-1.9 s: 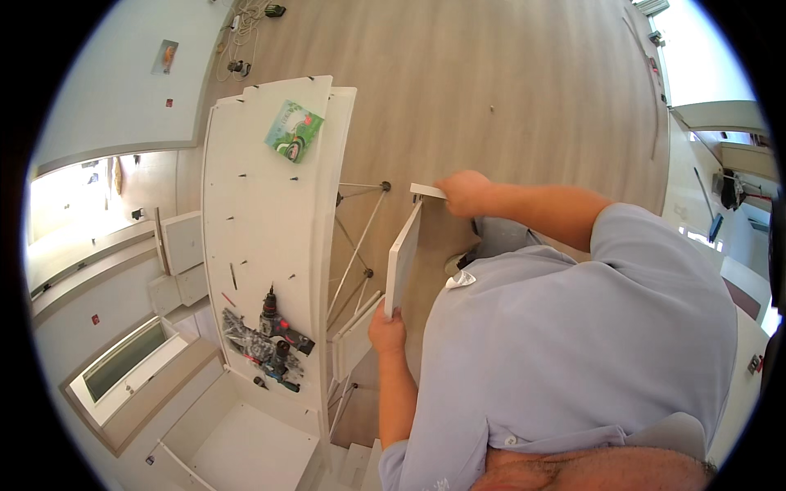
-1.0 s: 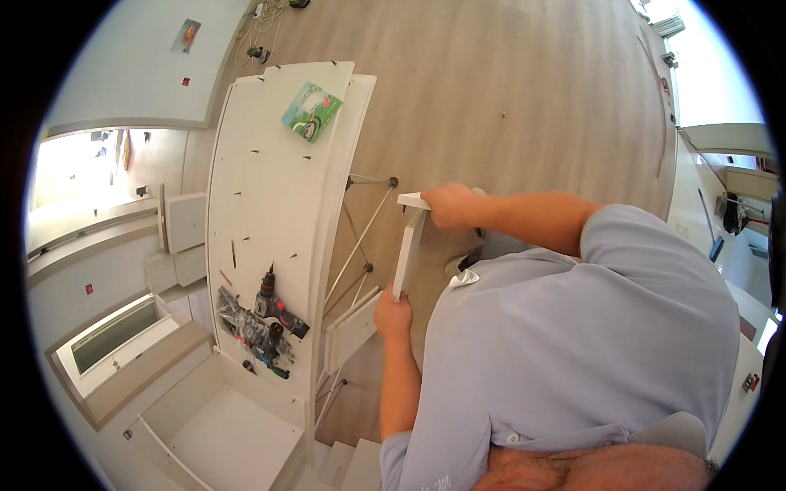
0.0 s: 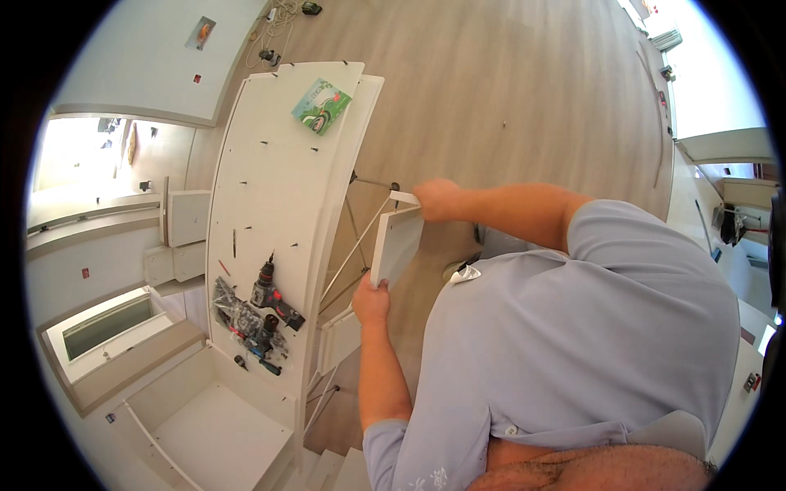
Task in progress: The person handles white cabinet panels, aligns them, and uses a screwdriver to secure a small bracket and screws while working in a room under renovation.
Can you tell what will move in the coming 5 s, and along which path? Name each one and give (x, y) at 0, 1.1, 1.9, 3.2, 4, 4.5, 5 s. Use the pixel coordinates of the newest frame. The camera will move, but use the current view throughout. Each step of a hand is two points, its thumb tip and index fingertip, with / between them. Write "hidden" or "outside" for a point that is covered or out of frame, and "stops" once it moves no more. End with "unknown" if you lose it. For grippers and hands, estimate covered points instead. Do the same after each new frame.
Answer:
wide white cabinet panel: (395, 245) (393, 254) (391, 269) (408, 260) (397, 248) (414, 261) (414, 259)
narrow white cabinet panel: (407, 198) (401, 209) (408, 224) (420, 226) (408, 212) (406, 219) (389, 212)
left hand: (385, 282)/(376, 275) (383, 292)/(375, 285) (385, 304)/(375, 296) (421, 301)/(411, 286) (404, 285)/(393, 274) (387, 306)/(408, 298) (408, 291)/(420, 288)
right hand: (429, 208)/(425, 204) (425, 221)/(419, 215) (421, 249)/(415, 239) (460, 241)/(442, 224) (437, 220)/(428, 207) (441, 239)/(413, 211) (440, 233)/(406, 224)

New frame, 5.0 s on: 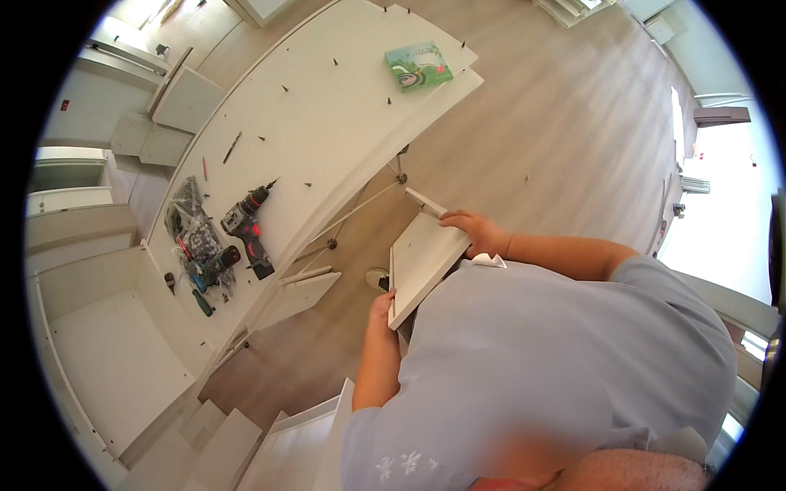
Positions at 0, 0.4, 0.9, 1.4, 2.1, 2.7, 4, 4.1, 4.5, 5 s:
wide white cabinet panel: (422, 261) (405, 263) (399, 255) (405, 251) (413, 246) (370, 228) (377, 209) stops
narrow white cabinet panel: (429, 205) (416, 206) (409, 205) (416, 202) (426, 201) (432, 202) (415, 194) stops
small dark metal fasteners: hidden hidden hidden hidden hidden hidden (226, 298) (226, 298) (229, 291) (211, 307)
left hand: (396, 289)/(407, 291) (383, 295)/(397, 294) (377, 283)/(389, 285) (379, 282)/(392, 283) (389, 278)/(398, 279) (336, 256)/(358, 250) (234, 303)/(231, 300) (235, 298)/(230, 292) (244, 292)/(239, 283) (222, 300)/(218, 298)
right hand: (467, 250)/(441, 225) (451, 247)/(422, 228) (447, 240)/(418, 220) (456, 239)/(426, 220) (460, 234)/(431, 215) (410, 197)/(391, 183) (421, 158)/(418, 144) (414, 170)/(411, 156) (429, 200)/(426, 186) (433, 213)/(431, 199)

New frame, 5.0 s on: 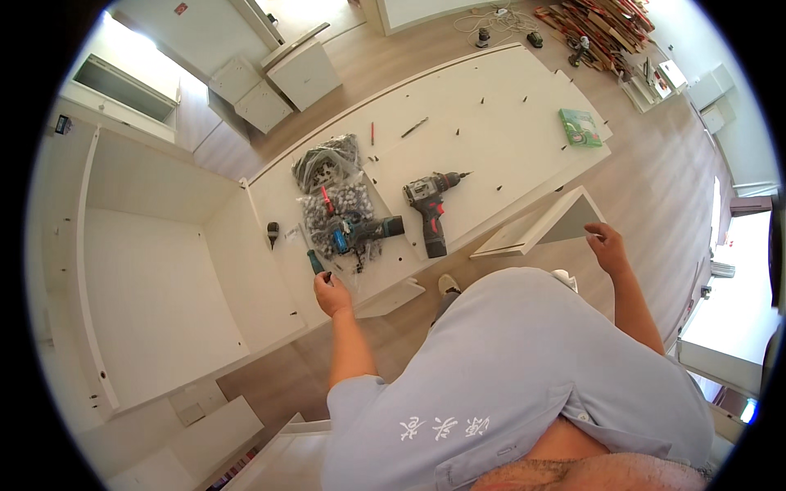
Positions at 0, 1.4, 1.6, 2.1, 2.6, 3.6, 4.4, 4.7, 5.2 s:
teal-handled screwdriver: (314, 261) (314, 261) (314, 261) (314, 261) (314, 261) (314, 261) (296, 258) (323, 253) (422, 236)
small dark metal fasteners: (327, 277) hidden hidden hidden hidden (318, 171) hidden hidden hidden
left hand: (334, 276)/(328, 272) (330, 183)/(325, 176) (328, 178)/(317, 161) (327, 178)/(326, 166) (330, 183)/(330, 167) (321, 171)/(319, 169) (300, 247)/(287, 250) (302, 255)/(292, 258) (392, 213)/(392, 204)
right hand: (590, 238)/(588, 227) (600, 288)/(601, 281) (596, 301)/(598, 294) (590, 295)/(592, 288) (587, 284)/(590, 276) (582, 267)/(584, 257) (581, 271)/(584, 262) (580, 266)/(582, 257) (529, 249)/(523, 231)

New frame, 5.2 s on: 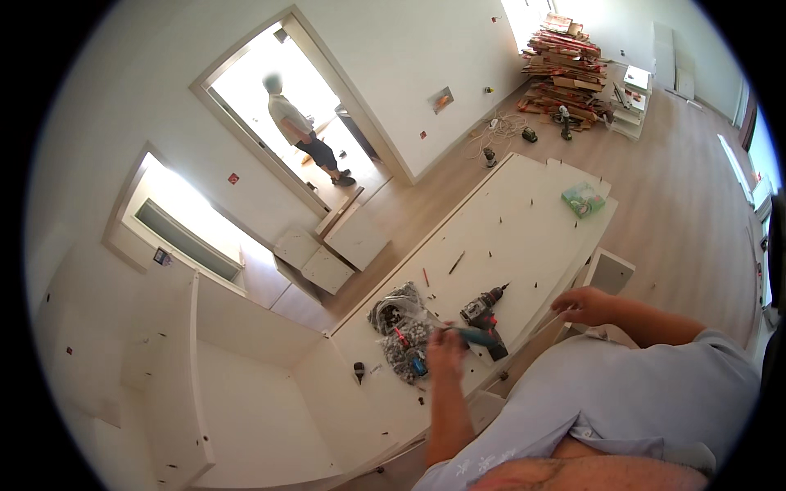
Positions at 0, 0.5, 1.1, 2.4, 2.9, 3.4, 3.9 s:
teal-handled screwdriver: (472, 335) (596, 315) (659, 335) (657, 342) (645, 337) (629, 294) (619, 285)
small dark metal fasteners: hidden (532, 370) (594, 361) (611, 348) (621, 335) hidden hidden
left hand: (451, 330)/(450, 324) (530, 359)/(533, 353) (588, 348)/(599, 352) (609, 339)/(608, 341) (616, 323)/(612, 322) (567, 258)/(560, 264) (584, 257)/(571, 266)
right hand: (564, 319)/(557, 308) (602, 338)/(595, 322) (663, 351)/(656, 336) (660, 358)/(651, 344) (644, 349)/(641, 332) (627, 308)/(627, 297) (620, 300)/(620, 290)

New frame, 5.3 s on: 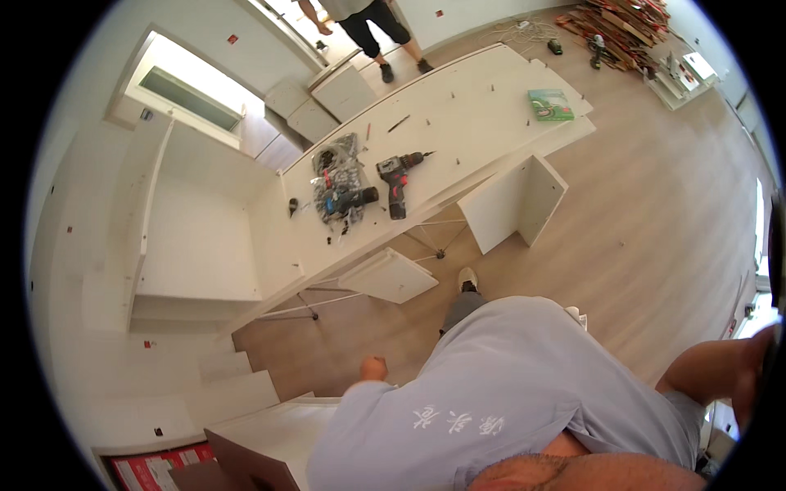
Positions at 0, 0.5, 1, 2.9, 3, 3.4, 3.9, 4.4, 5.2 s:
teal-handled screwdriver: hidden hidden hidden (205, 351) (204, 350) (214, 324) (230, 330) (215, 284) (221, 246)
left hand: (385, 356)/(381, 358) (400, 338)/(399, 339) (348, 390)/(353, 391) (241, 400)/(244, 400) (242, 400)/(244, 401) (222, 387)/(225, 390) (201, 343)/(204, 346) (197, 313)/(200, 316) (196, 235)/(197, 236)

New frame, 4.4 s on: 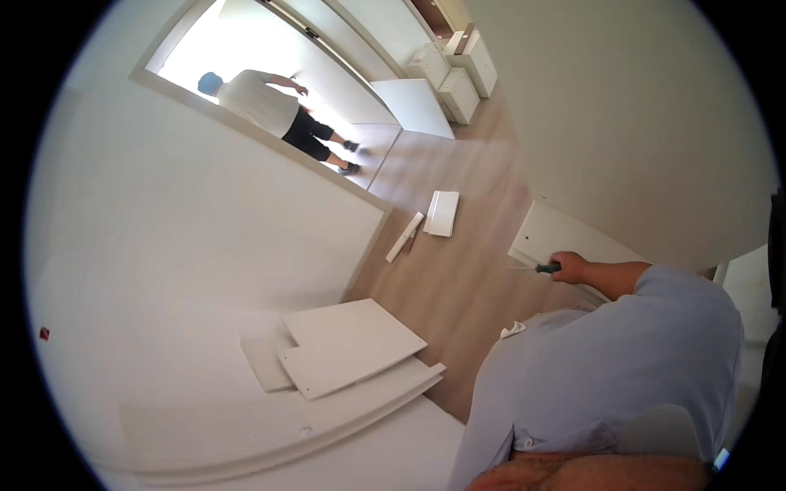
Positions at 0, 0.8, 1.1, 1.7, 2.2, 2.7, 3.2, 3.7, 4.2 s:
teal-handled screwdriver: (545, 268) (497, 215) (511, 213) (482, 107) (444, 85) (421, 72) (419, 76) (416, 67) (392, 46)
small dark metal fasteners: hidden (361, 289) (368, 226) hidden hidden hidden hidden hidden hidden
small white bracket: hidden hidden hidden hidden hidden hidden hidden (411, 67) (385, 60)
left hand: (471, 403)/(476, 405) (363, 278)/(365, 279) (370, 221)/(374, 221) (372, 175)/(376, 181) (344, 123)/(345, 126) (374, 148)/(379, 154) (384, 140)/(392, 149) (383, 95)/(385, 102) (388, 70)/(388, 72)
right hand: (553, 279)/(552, 267) (495, 228)/(503, 223) (509, 224)/(517, 224) (477, 113)/(480, 114) (446, 87)/(449, 85) (430, 70)/(422, 69) (429, 73)/(420, 73) (414, 70)/(413, 67) (387, 49)/(391, 48)

